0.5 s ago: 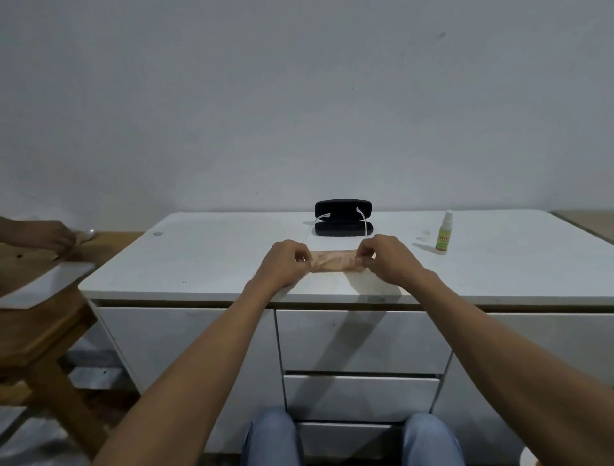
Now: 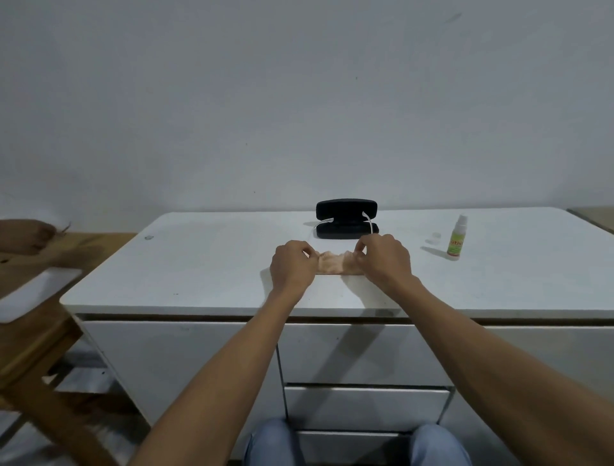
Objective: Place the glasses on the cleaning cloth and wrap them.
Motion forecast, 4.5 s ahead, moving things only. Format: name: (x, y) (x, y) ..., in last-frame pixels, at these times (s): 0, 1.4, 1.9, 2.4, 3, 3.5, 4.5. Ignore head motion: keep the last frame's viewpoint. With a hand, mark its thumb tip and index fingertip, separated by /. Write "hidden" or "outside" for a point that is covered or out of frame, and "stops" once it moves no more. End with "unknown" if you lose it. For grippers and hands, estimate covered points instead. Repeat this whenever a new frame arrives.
peach cleaning cloth: (338, 263) (338, 268) (338, 268) (335, 267) (343, 239) (345, 226) (344, 228)
clear-framed glasses: (349, 225) (335, 250) (338, 257) (335, 259) (344, 231) (347, 219) (345, 222)
left hand: (311, 254)/(316, 257) (310, 259)/(321, 253) (317, 252)/(318, 244) (319, 274)/(320, 255) (326, 241)/(330, 227) (332, 230)/(335, 215) (322, 229)/(327, 222)
right hand: (361, 250)/(361, 253) (353, 242)/(346, 239) (350, 254)/(346, 243) (348, 275)/(344, 252) (356, 243)/(351, 223) (360, 231)/(356, 211) (361, 225)/(357, 217)

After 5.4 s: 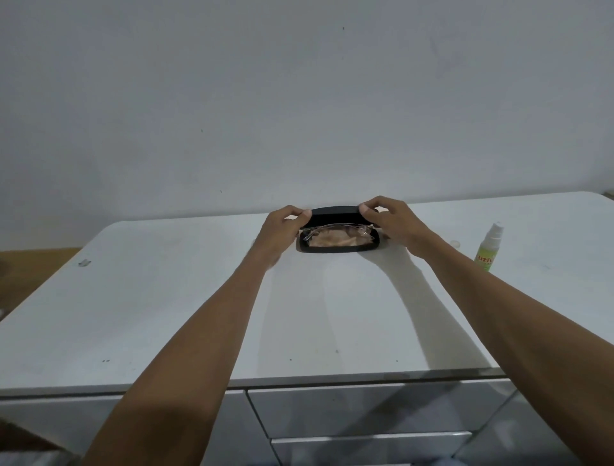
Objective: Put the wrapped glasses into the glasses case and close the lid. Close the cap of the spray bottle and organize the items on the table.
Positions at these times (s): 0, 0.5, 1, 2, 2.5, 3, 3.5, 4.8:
black glasses case: (338, 230) (338, 237) (339, 238) (327, 209) stops
clear spray bottle cap: (455, 246) (455, 246) (455, 246) (455, 246) (456, 245) (457, 243) (458, 242) (489, 223)
left hand: (311, 210)/(311, 221) (309, 249)/(307, 233) (318, 252)/(307, 236) (310, 221)/(299, 209) (353, 218)/(346, 201) (459, 258)/(472, 237) (455, 253)/(471, 249) (439, 245)/(432, 223)
right hand: (359, 205)/(360, 214) (363, 243)/(363, 234) (357, 254)/(363, 236) (346, 217)/(348, 204) (380, 186)/(380, 169) (482, 241)/(507, 213) (482, 248)/(487, 244) (479, 250)/(484, 242)

